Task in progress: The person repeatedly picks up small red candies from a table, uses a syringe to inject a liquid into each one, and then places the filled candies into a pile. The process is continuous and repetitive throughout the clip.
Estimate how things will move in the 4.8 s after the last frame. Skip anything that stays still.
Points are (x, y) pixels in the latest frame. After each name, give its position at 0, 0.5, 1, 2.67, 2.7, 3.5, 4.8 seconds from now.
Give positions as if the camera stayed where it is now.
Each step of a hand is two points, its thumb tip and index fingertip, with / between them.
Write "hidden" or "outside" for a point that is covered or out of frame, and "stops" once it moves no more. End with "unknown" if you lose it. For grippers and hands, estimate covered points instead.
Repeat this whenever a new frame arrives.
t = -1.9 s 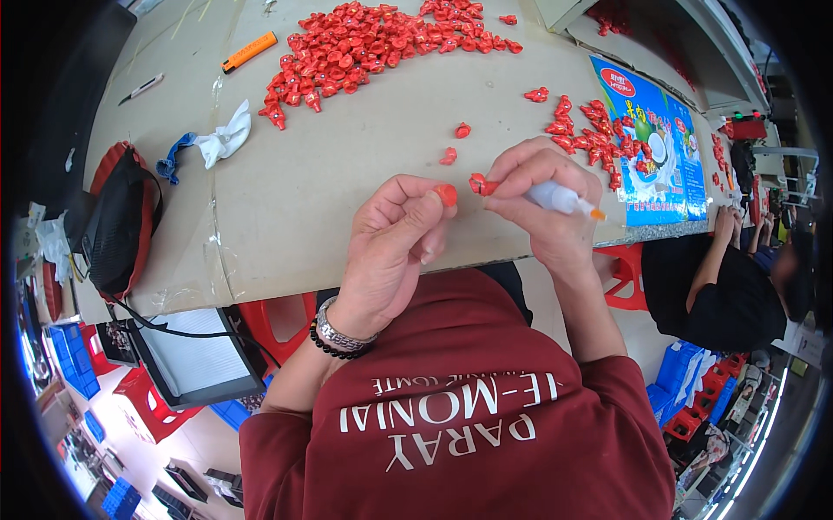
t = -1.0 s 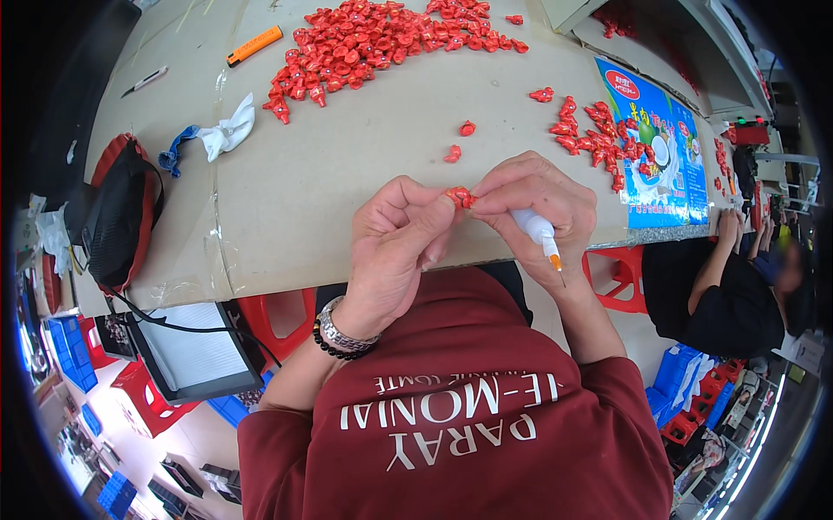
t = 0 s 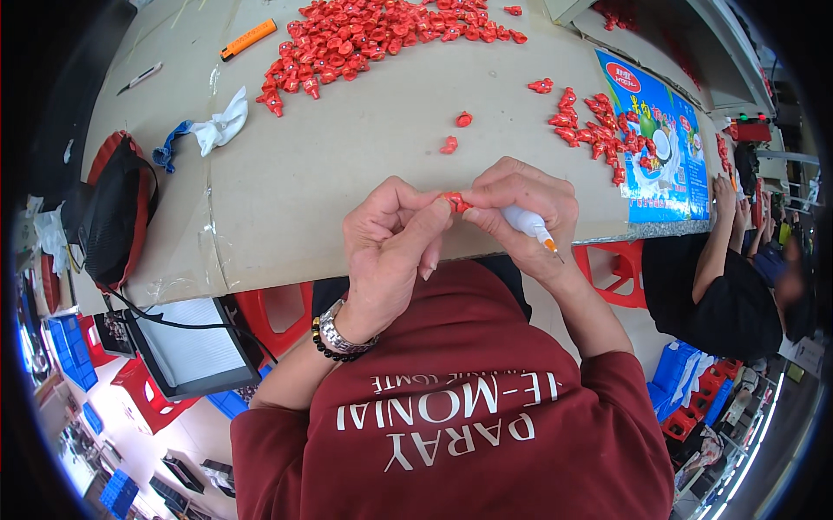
white glue bottle with orange needle tip: (526, 222) (521, 217) (519, 183) (516, 199) (516, 199) (524, 197) (598, 171)
small red cone-shaped candy piece: (450, 200) (450, 200) (452, 197) (445, 201) (445, 201) (455, 204) (547, 157)
small red rounded candy piece: (462, 204) (462, 201) (466, 192) (461, 197) (461, 197) (472, 198) (561, 152)
left hand: (437, 205)/(434, 213) (439, 204)/(438, 211) (437, 204)/(435, 196) (445, 208)/(435, 206) (445, 208)/(435, 206) (457, 220)/(446, 199) (440, 194)/(417, 137)
right hand: (466, 212)/(469, 199) (467, 206)/(473, 197) (467, 194)/(470, 188) (461, 204)/(465, 198) (461, 204)/(465, 198) (469, 200)/(475, 193) (559, 163)/(560, 152)

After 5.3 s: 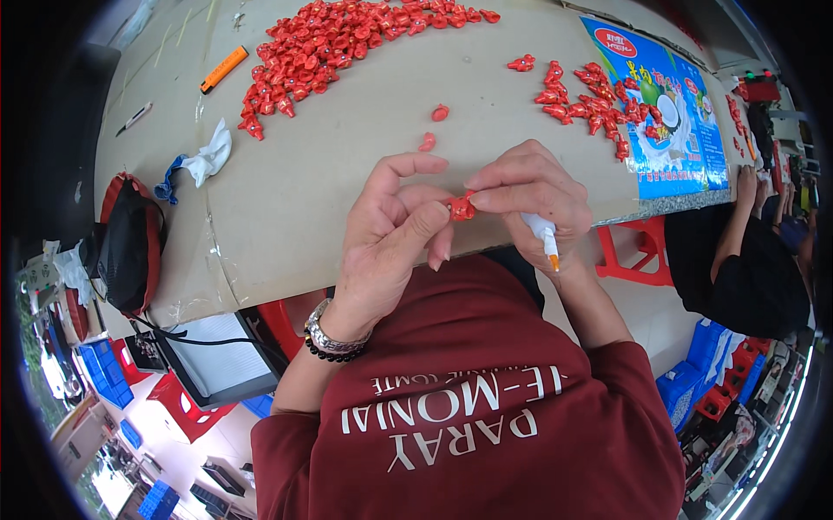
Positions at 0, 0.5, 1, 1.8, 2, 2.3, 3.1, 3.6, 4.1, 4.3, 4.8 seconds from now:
white glue bottle with orange needle tip: (540, 229) (529, 225) (525, 219) (604, 140) (617, 140) (611, 155) (495, 174) (473, 189) (464, 195) stops
small red cone-shaped candy piece: (456, 209) (455, 207) (455, 202) (539, 129) stops
small red rounded candy piece: (466, 207) (466, 205) (466, 200) (550, 127) stops
small red cone-shaped candy piece: (255, 130) (255, 130) (255, 130) (255, 130) (255, 130) (255, 122) (385, 192) (388, 202) stops
left hand: (442, 198)/(440, 165) (434, 201)/(427, 165) (436, 191)/(432, 166) (276, 140)/(262, 169) (266, 128)/(245, 146) (274, 123)/(253, 138) (361, 179)/(392, 200) (365, 182)/(392, 213) stops
right hand: (480, 195)/(483, 197) (468, 200)/(475, 198) (466, 199)/(473, 197) (577, 135)/(576, 122) (588, 131)/(588, 112) (575, 147)/(576, 117) (515, 183)/(512, 158) (499, 197)/(492, 176) (498, 199)/(485, 182) (490, 199)/(484, 179) (498, 195)/(486, 177)

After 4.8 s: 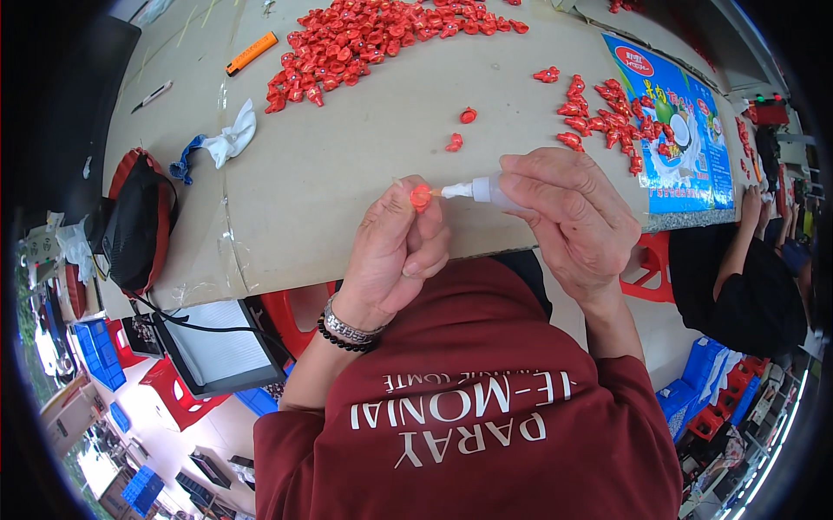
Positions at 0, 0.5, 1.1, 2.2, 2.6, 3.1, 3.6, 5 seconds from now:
white glue bottle with orange needle tip: (496, 191) (499, 186) (506, 186) (504, 186) (504, 186) (505, 191) (555, 128) (521, 174)
small red cone-shaped candy piece: (420, 195) (421, 194) (419, 190) (419, 188) (419, 188) (414, 186) (393, 177) (429, 183)
small red rounded candy piece: (454, 142) (454, 142) (454, 142) (454, 142) (454, 142) (454, 142) (454, 142) (457, 169)
left hand: (396, 176)/(420, 208) (394, 173)/(423, 210) (393, 178)/(422, 200) (403, 186)/(416, 178) (402, 187)/(415, 181) (403, 185)/(411, 177) (373, 174)/(401, 173) (398, 174)/(425, 183)
right hand: (524, 197)/(517, 178) (522, 196)/(521, 175) (525, 194)/(527, 176) (528, 194)/(528, 178) (529, 193)/(528, 178) (532, 198)/(530, 180) (526, 148)/(538, 111) (467, 181)/(466, 163)

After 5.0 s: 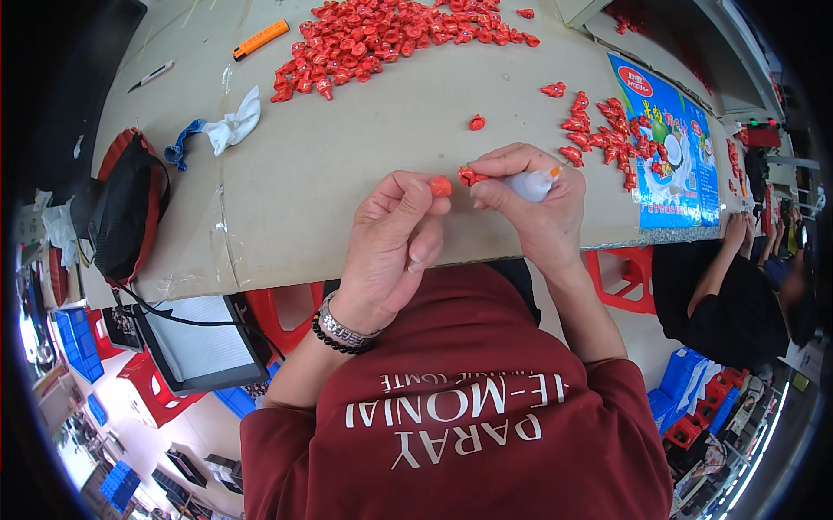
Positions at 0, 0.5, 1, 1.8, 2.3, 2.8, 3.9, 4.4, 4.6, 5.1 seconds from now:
white glue bottle with orange needle tip: (530, 185) (515, 210) (517, 195) (517, 167) (513, 162) (511, 176) (512, 178) (515, 177) (518, 184) (499, 195)
small red cone-shaped candy piece: (440, 187) (444, 194) (465, 188) (468, 168) (465, 159) (463, 174) (465, 175) (465, 175) (469, 178) (447, 181)
small red rounded candy piece: (470, 175) (457, 193) (475, 185) (475, 161) (472, 155) (470, 168) (472, 166) (472, 167) (475, 172) (455, 180)
left hand: (409, 175)/(435, 187) (422, 184)/(429, 203) (445, 180)/(445, 195) (455, 155)/(453, 171) (453, 150)/(453, 162) (452, 162)/(448, 177) (451, 162)/(449, 179) (453, 162)/(451, 178) (451, 165)/(452, 181) (437, 169)/(439, 188)
right hand: (476, 188)/(478, 171) (464, 205)/(468, 186) (470, 193)/(475, 186) (477, 168)/(482, 167) (472, 159)/(480, 159) (469, 178)/(470, 165) (474, 179)/(473, 170) (477, 179)/(476, 169) (471, 183)/(478, 180) (458, 190)/(459, 178)

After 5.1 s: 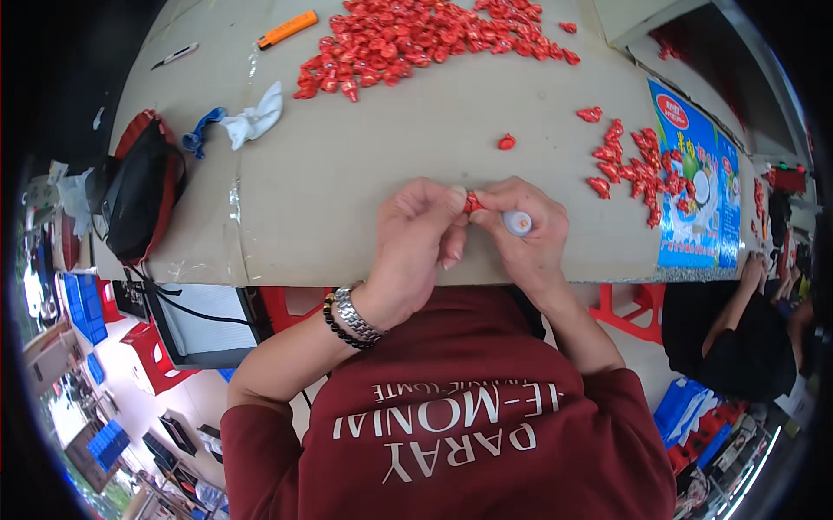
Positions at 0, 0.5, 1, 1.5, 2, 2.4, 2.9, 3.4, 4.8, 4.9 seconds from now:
white glue bottle with orange needle tip: (518, 222) (523, 221) (547, 232) (555, 248) (556, 249) (631, 225) (660, 220) (625, 221) (558, 230) (557, 233)
small red cone-shaped candy piece: (467, 201) (476, 203) (493, 244) (508, 263) (513, 265) (582, 216) (623, 210) stops
small red rounded candy piece: (475, 201) (484, 203) (507, 237) (516, 255) (519, 254) (593, 219) (630, 204) stops
small red cone-shaped candy piece: hidden hidden hidden hidden hidden hidden hidden (424, 78) (438, 92) (438, 92)
left hand: (458, 189)/(458, 209) (453, 193)/(455, 201) (478, 245)/(477, 228) (483, 259)/(490, 249) (492, 263)/(497, 250) (444, 194)/(434, 164) (437, 121)/(426, 104) (406, 85)/(384, 78) (437, 211)/(460, 210) (436, 212)/(461, 211)
right hand: (478, 212)/(480, 201) (478, 214)/(485, 197) (496, 235)/(505, 218) (498, 257)/(511, 246) (503, 259)/(517, 246) (592, 220)/(599, 208) (636, 206)/(638, 195) (590, 213)/(595, 195) (562, 242)/(581, 218) (568, 245)/(586, 223)

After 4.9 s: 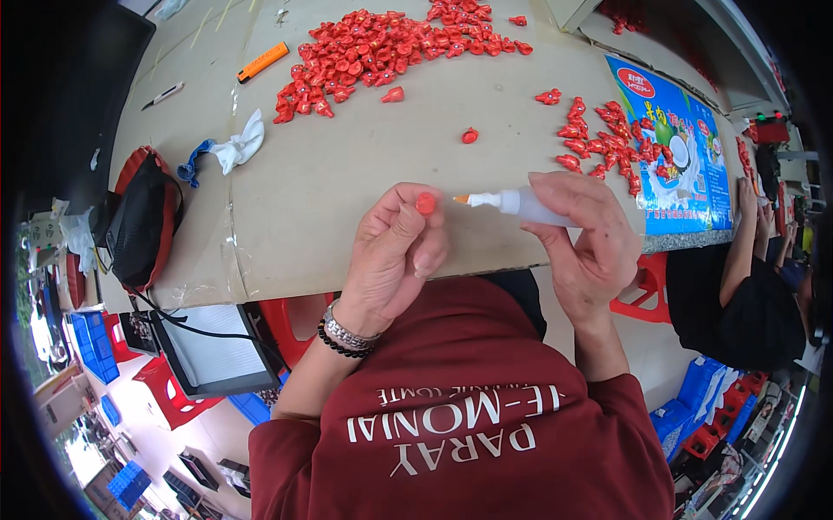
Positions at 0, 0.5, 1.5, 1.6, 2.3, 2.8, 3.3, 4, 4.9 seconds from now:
white glue bottle with orange needle tip: (525, 204) (508, 211) (506, 210) (504, 211) (507, 207) (515, 207) (511, 209) (510, 212) (555, 150)
small red cone-shaped candy piece: (426, 203) (427, 208) (430, 207) (431, 208) (432, 205) (427, 204) (424, 205) (418, 205) (407, 198)
left hand: (407, 201)/(432, 199) (407, 200)/(439, 205) (406, 195)/(440, 208) (408, 196)/(443, 209) (411, 201)/(441, 201) (421, 207)/(428, 195) (422, 212)/(417, 199) (422, 216)/(401, 200) (395, 200)/(401, 196)
right hand: (540, 216)/(549, 187) (531, 220)/(529, 203) (535, 224)/(527, 202) (535, 223)/(525, 201) (529, 214)/(530, 200) (536, 214)/(540, 200) (534, 216)/(536, 203) (529, 219)/(534, 206) (532, 170)/(543, 130)

